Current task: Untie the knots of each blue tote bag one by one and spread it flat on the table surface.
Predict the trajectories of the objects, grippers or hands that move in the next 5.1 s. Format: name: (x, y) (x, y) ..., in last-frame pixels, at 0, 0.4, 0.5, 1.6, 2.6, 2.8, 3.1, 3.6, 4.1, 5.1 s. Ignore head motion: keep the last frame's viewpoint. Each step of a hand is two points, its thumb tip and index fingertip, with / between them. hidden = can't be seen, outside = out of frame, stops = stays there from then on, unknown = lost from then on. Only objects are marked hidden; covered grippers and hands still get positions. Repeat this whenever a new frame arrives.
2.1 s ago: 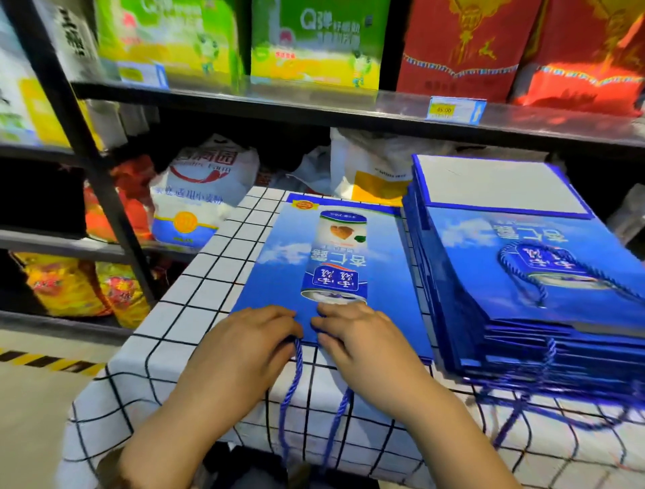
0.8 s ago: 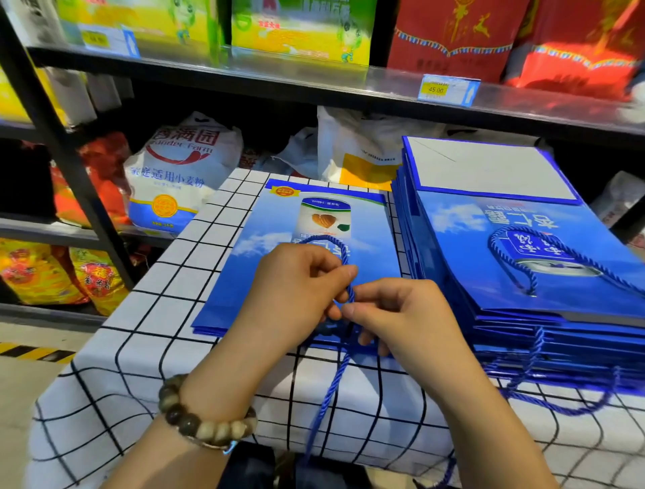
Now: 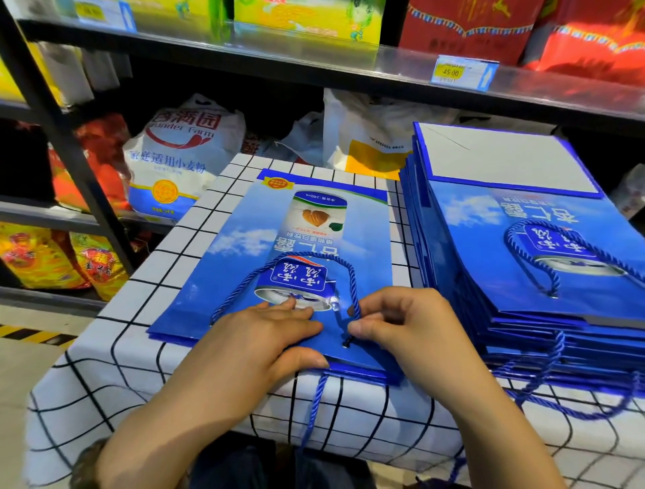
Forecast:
blue paper tote bag with rope handles: (302, 260) (300, 260) (300, 260) (297, 255) (296, 254) (293, 248) (285, 221) (261, 142) (313, 249) (312, 247)
left hand: (335, 336)/(322, 344) (334, 319)/(306, 334) (334, 318)/(308, 331) (325, 341)/(314, 358) (351, 374)/(339, 305) (354, 349)/(345, 277) (319, 257)/(320, 209) (172, 187)/(208, 140) (269, 325)/(287, 331) (345, 300)/(334, 306)
right hand: (341, 324)/(350, 321) (348, 332)/(321, 300) (344, 332)/(320, 296) (348, 333)/(346, 322) (353, 331)/(370, 341) (354, 291)/(365, 300) (359, 259)/(418, 200) (255, 246)/(260, 164) (287, 296)/(269, 268) (348, 223)/(342, 238)

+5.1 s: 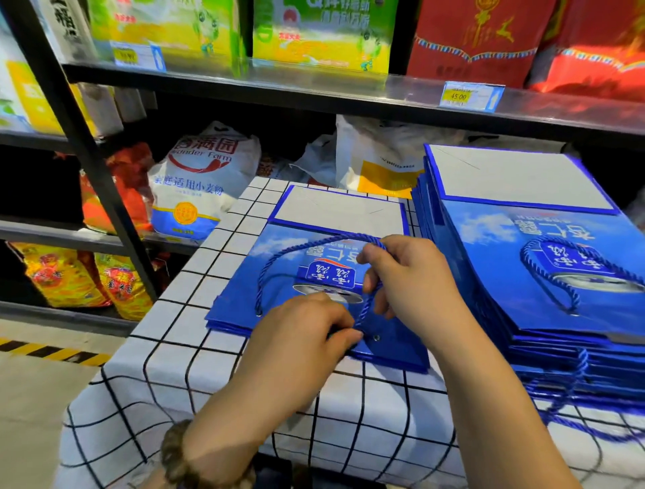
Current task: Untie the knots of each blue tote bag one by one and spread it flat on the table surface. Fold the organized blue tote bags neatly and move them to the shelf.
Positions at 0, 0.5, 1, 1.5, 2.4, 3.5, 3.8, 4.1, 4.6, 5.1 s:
blue paper tote bag with rope handles: (331, 267) (329, 266) (312, 285) (309, 285) (310, 281) (306, 275) (311, 275) (309, 277) (301, 264) (321, 167)
left hand: (364, 318)/(353, 324) (369, 316)/(383, 286) (326, 338)/(320, 355) (331, 335)/(325, 354) (356, 362)/(341, 381) (346, 281)/(351, 272) (250, 242)/(223, 248) (245, 249)/(213, 259) (221, 226)/(209, 235) (211, 161)/(187, 191)
right hand: (365, 243)/(358, 258) (364, 301)/(365, 298) (357, 336)/(358, 349) (350, 337)/(345, 348) (352, 350)/(333, 349) (371, 367)/(397, 370) (372, 294)/(375, 312) (373, 270)/(388, 277) (364, 252)/(386, 249) (400, 150)/(429, 113)

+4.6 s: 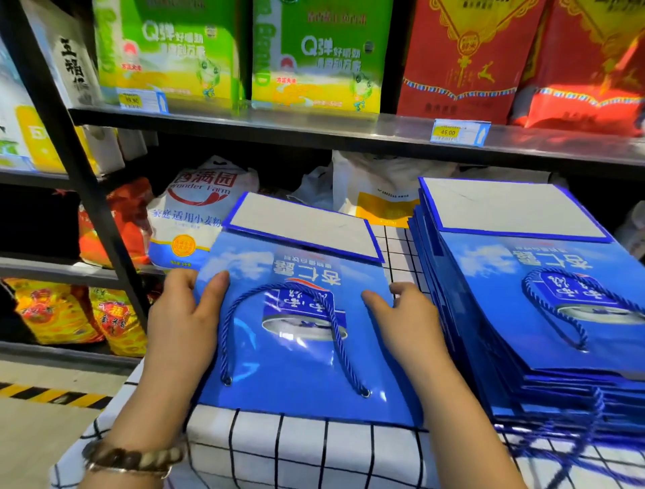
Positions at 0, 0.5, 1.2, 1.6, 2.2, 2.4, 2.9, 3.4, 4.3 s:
blue paper tote bag with rope handles: (302, 300) (322, 206) (564, 249) (551, 257) (537, 278) (562, 249) (545, 287) (538, 280) (521, 280)
stack of blue paper tote bags: (539, 300) (539, 300) (539, 300) (539, 300) (539, 300) (539, 300) (543, 302) (539, 294) (523, 294)
left hand: (222, 264)/(210, 274) (214, 203)/(189, 232) (489, 243)/(460, 251) (535, 243)/(500, 231) (535, 266)/(486, 242) (471, 203)/(458, 194) (492, 234)/(466, 276) (480, 238)/(465, 273) (451, 256)/(457, 261)
right hand: (366, 286)/(387, 281) (398, 190)/(424, 154) (641, 259)/outside (547, 260)/(554, 219) (540, 278)/(536, 250) (594, 235)/(589, 216) (598, 253)/(582, 288) (595, 222)/(560, 274) (563, 249)/(555, 264)

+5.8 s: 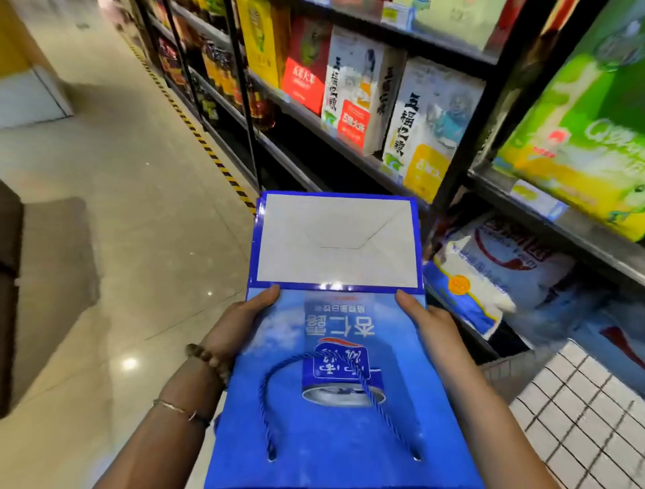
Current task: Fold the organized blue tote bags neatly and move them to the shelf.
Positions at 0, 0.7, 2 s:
blue paper tote bag with rope handles: (340, 328) (225, 171) (241, 129)
stack of blue paper tote bags: (340, 338) (224, 174) (237, 128)
left hand: (281, 289)/(297, 295) (186, 150)/(196, 160) (238, 115)/(241, 125)
right hand: (395, 299)/(387, 300) (257, 149)/(256, 163) (261, 129)/(257, 132)

